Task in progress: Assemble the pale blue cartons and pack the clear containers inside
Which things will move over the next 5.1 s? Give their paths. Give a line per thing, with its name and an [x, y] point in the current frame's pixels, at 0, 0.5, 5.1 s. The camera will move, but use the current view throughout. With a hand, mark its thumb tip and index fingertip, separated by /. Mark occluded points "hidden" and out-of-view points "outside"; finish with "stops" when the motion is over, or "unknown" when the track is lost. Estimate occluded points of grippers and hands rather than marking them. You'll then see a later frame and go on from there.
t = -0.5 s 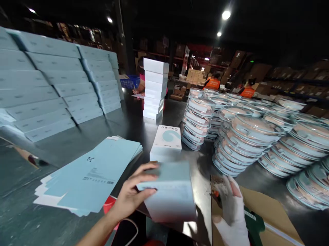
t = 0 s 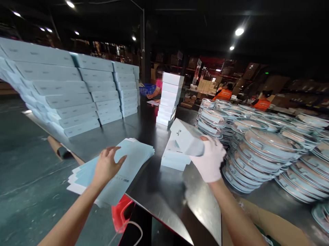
green hot glue gun: [265, 239] [265, 239] [256, 240]
pale blue carton: [188, 138] [181, 138] [181, 138]
pale blue carton: [119, 167] hidden [183, 238]
right hand: [190, 152]/[199, 139] [180, 162]/[183, 153] outside

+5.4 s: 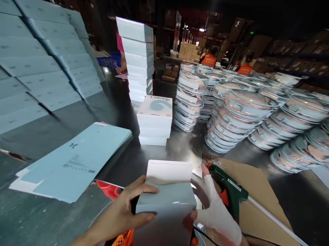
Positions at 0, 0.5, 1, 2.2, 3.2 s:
pale blue carton: [166, 207] [161, 216] [180, 191] [167, 181] [155, 174]
clear oval container: [250, 103] [250, 103] [250, 103] [238, 164] hidden
left hand: [150, 214]/[152, 191] [151, 205]/[153, 197] [151, 187]/[133, 154] [148, 191]/[158, 156] [134, 171]/[144, 166]
right hand: [192, 212]/[203, 164] [178, 218]/[172, 198] [204, 192]/[198, 201] [219, 119]/[231, 123] [177, 175]/[188, 155]

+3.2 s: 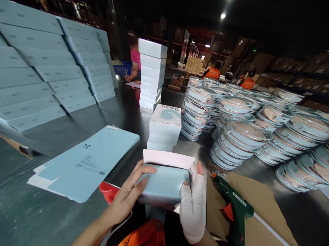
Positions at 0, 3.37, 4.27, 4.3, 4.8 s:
pale blue carton: [164, 181] [167, 187] [185, 160] [189, 149] [170, 108]
pale blue carton: [90, 162] [90, 162] [90, 162] [90, 162] [100, 159]
left hand: [145, 177]/[153, 172] [153, 199]/[154, 174] [136, 165]/[134, 146] [134, 163]/[130, 144] [91, 139]/[83, 138]
right hand: [185, 184]/[197, 165] [188, 202]/[196, 167] [195, 169]/[197, 156] [195, 165]/[200, 150] [174, 124]/[177, 109]

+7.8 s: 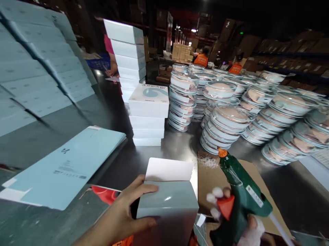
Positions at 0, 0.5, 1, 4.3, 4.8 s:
green hot glue gun: [244, 195] [233, 201] [224, 206] hidden [232, 195]
pale blue carton: [167, 204] [164, 200] [163, 201] hidden [144, 179]
clear oval container: [234, 118] [234, 118] [234, 118] hidden [247, 149]
left hand: [149, 218]/[156, 190] [158, 213]/[161, 190] [149, 213]/[152, 189] unknown

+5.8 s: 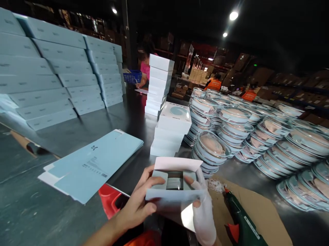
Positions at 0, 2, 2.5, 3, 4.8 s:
green hot glue gun: [243, 221] [211, 202] [251, 207] [232, 198] hidden
pale blue carton: [175, 190] [178, 190] [175, 192] [172, 186] [179, 108]
pale blue carton: [95, 164] [95, 164] [95, 164] [95, 164] [99, 158]
left hand: [156, 199]/[163, 183] [181, 197]/[180, 176] [165, 192]/[169, 172] [157, 203]/[165, 181] [100, 139]/[89, 142]
right hand: [194, 196]/[186, 177] [195, 208]/[200, 196] [240, 219]/[230, 213] [225, 205]/[231, 185] [189, 134]/[191, 121]

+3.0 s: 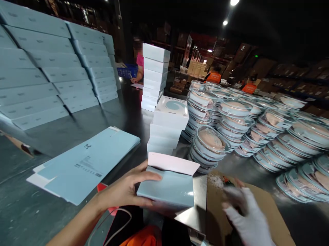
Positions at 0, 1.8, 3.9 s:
green hot glue gun: [232, 195] hidden [250, 221]
pale blue carton: [169, 186] [175, 102] [175, 102]
pale blue carton: [90, 163] [90, 158] [180, 228]
left hand: [152, 204]/[161, 180] [91, 137]/[79, 141] [164, 238]/[172, 212]
right hand: [225, 203]/[231, 181] [185, 130]/[186, 115] [239, 228]/outside

